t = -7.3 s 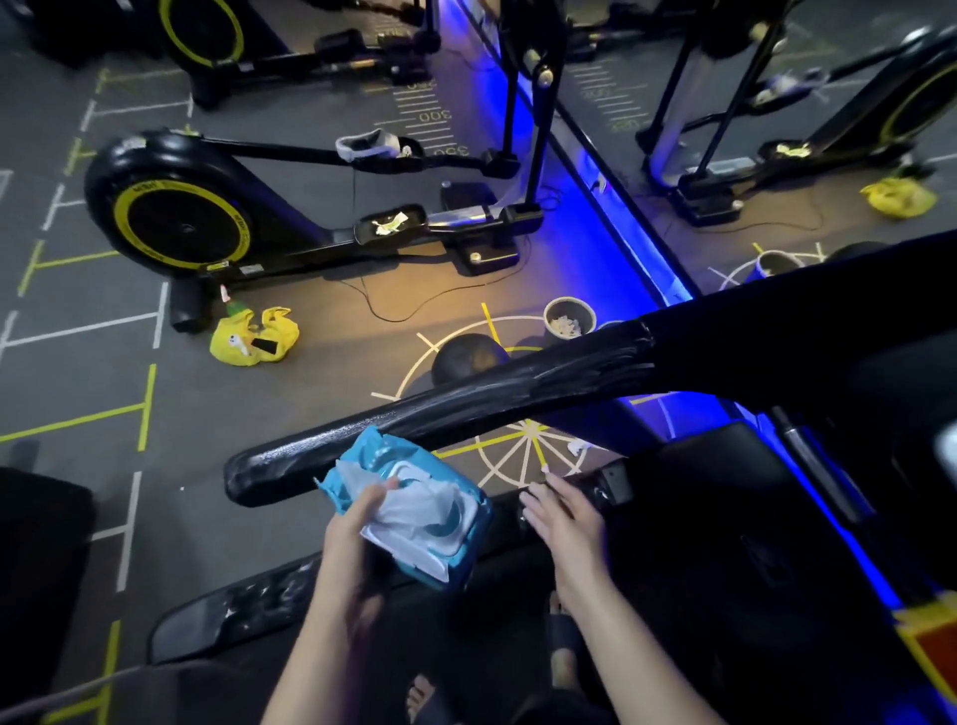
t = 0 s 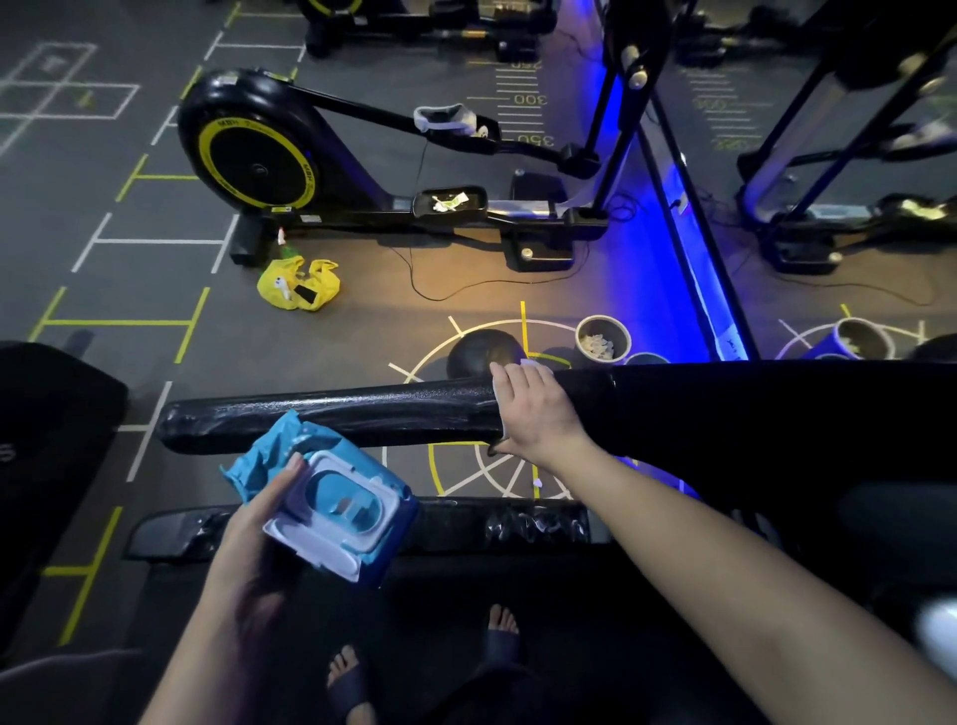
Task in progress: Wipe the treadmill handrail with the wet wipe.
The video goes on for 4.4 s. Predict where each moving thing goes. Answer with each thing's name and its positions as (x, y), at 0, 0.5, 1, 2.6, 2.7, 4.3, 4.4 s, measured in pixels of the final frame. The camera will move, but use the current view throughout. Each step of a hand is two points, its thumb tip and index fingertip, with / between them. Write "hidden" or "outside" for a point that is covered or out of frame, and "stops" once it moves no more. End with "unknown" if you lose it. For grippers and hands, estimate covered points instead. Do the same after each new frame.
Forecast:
blue wet wipe pack: hidden (342, 485) (336, 454) hidden hidden hidden (256, 482)
white wet wipe: (516, 383) (523, 369) hidden hidden hidden hidden (397, 410)
right hand: (496, 462)/(509, 372) (481, 451)/(495, 371) (467, 456)/(477, 376) unknown

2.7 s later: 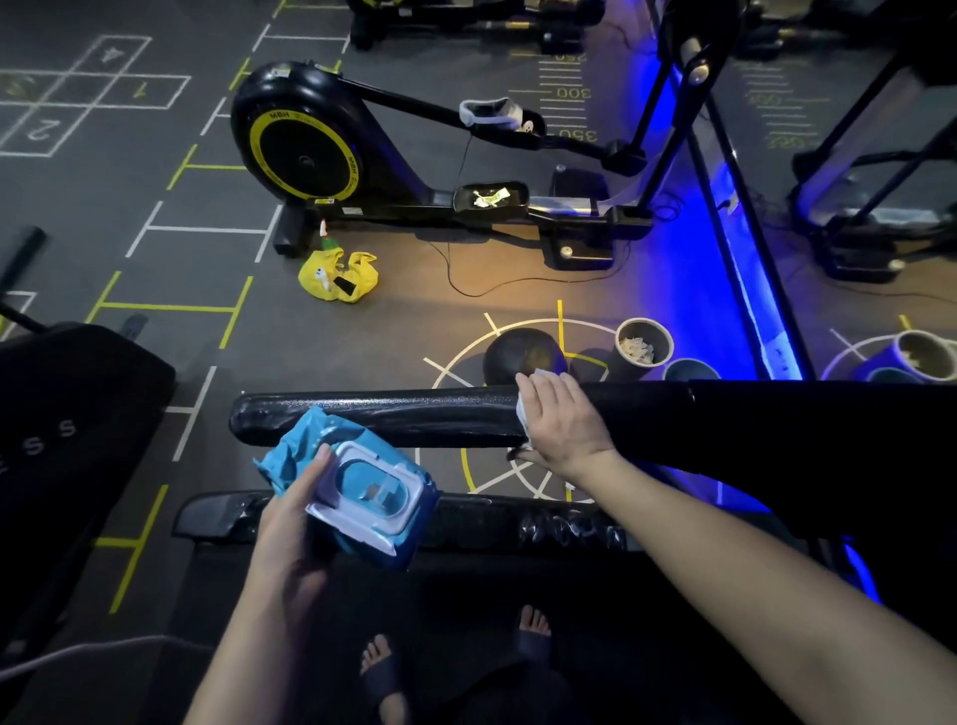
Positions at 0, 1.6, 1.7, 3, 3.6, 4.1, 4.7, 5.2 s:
blue wet wipe pack: hidden hidden (331, 479) (286, 529) (309, 534) (261, 523) (225, 525) (200, 528)
white wet wipe: hidden hidden (471, 415) hidden (397, 440) (459, 469) (539, 421) (380, 420)

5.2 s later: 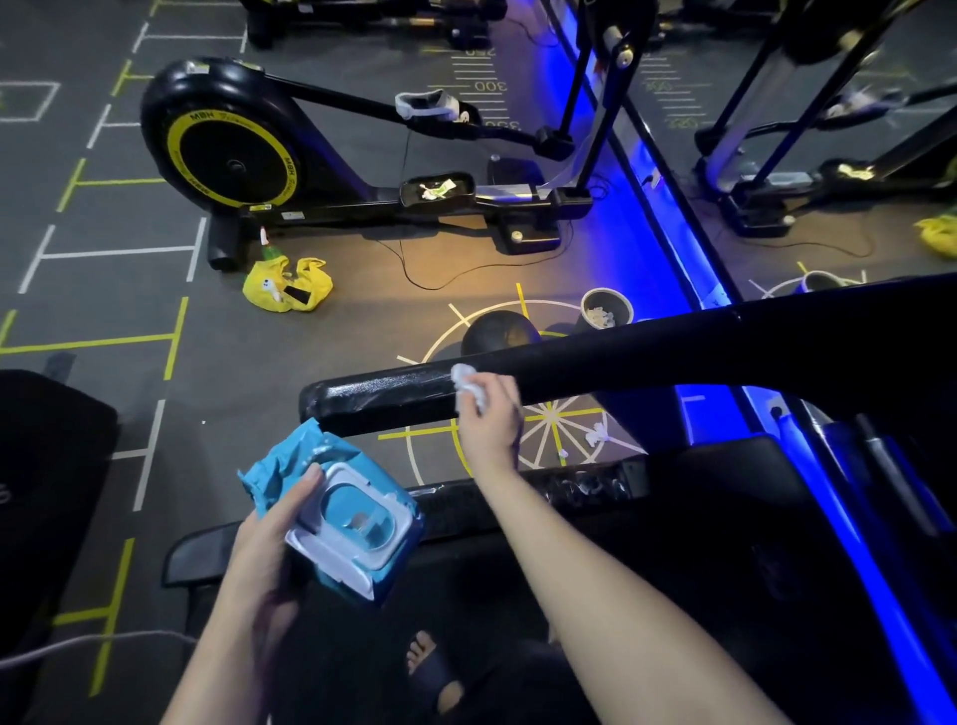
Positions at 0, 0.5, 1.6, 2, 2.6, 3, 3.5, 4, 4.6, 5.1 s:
blue wet wipe pack: (338, 510) (323, 508) (335, 483) (300, 494) (245, 511) (112, 491) (78, 473) (83, 498) (74, 510) (102, 499)
white wet wipe: (467, 384) (551, 360) (493, 364) (568, 354) (391, 376) (248, 409) (349, 392) (280, 418) (333, 420) (259, 474)
left hand: (321, 473)/(339, 466) (300, 471)/(321, 465) (298, 443)/(319, 445) unknown
right hand: (469, 400)/(465, 390) (550, 366)/(547, 354) (500, 388)/(487, 358) (570, 371)/(565, 345) (394, 400)/(381, 369) (273, 434)/(262, 410) (356, 414)/(349, 389) (301, 437)/(288, 422) (348, 439)/(343, 423) (278, 488)/(273, 471)

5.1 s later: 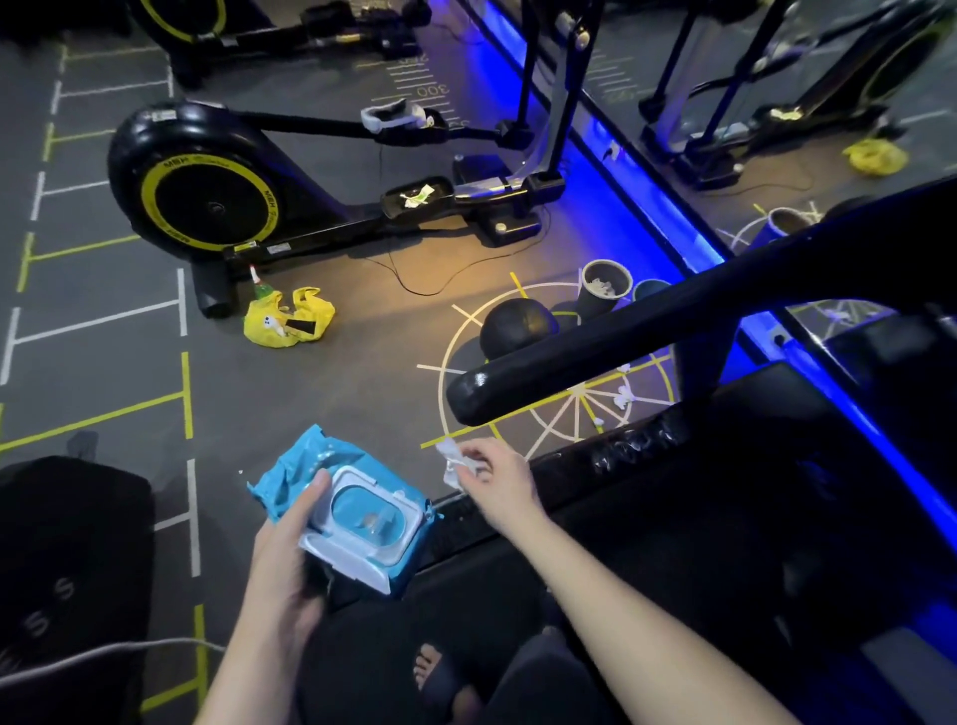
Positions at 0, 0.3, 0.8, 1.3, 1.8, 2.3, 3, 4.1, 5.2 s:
blue wet wipe pack: (348, 508) (376, 502) (363, 516) (358, 534) (366, 524) (405, 502) (409, 480) (283, 510) (491, 369)
white wet wipe: (456, 462) (551, 483) (462, 368) (469, 477) (439, 436) (611, 396) (583, 409) stops
left hand: (332, 480)/(346, 472) (359, 469)/(371, 463) (347, 485)/(356, 476) (340, 503)/(353, 499) (348, 490)/(364, 486) (387, 470)/(397, 468) (406, 439)/(412, 442) (260, 466)/(271, 465) (468, 323)/(450, 333)
right hand: (464, 475)/(454, 460) (549, 489)/(549, 497) (482, 408)/(463, 383) (486, 477)/(478, 473) (465, 443)/(448, 439) (612, 409)/(616, 402) (441, 490)/(436, 482) (337, 527)/(336, 508) (672, 393)/(669, 396)

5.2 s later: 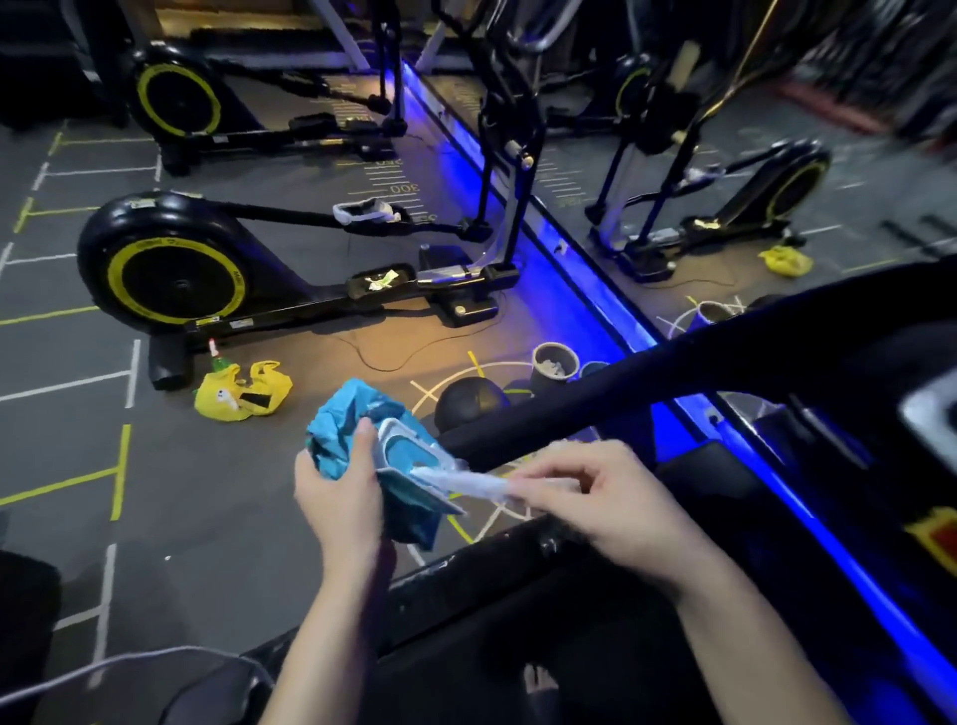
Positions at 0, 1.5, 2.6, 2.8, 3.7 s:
blue wet wipe pack: (383, 460) (497, 506) (442, 509) (421, 517) (344, 603)
white wet wipe: (486, 483) (644, 352) (557, 419) (509, 437) (450, 451)
left hand: (363, 420)/(349, 428) (473, 479)/(458, 484) (418, 486)/(404, 492) (397, 498)/(390, 496) (305, 591)/(294, 603)
right hand: (510, 487)/(508, 489) (612, 375)/(616, 379) (573, 403)/(560, 383) (525, 422)/(516, 400) (443, 496)/(424, 423)

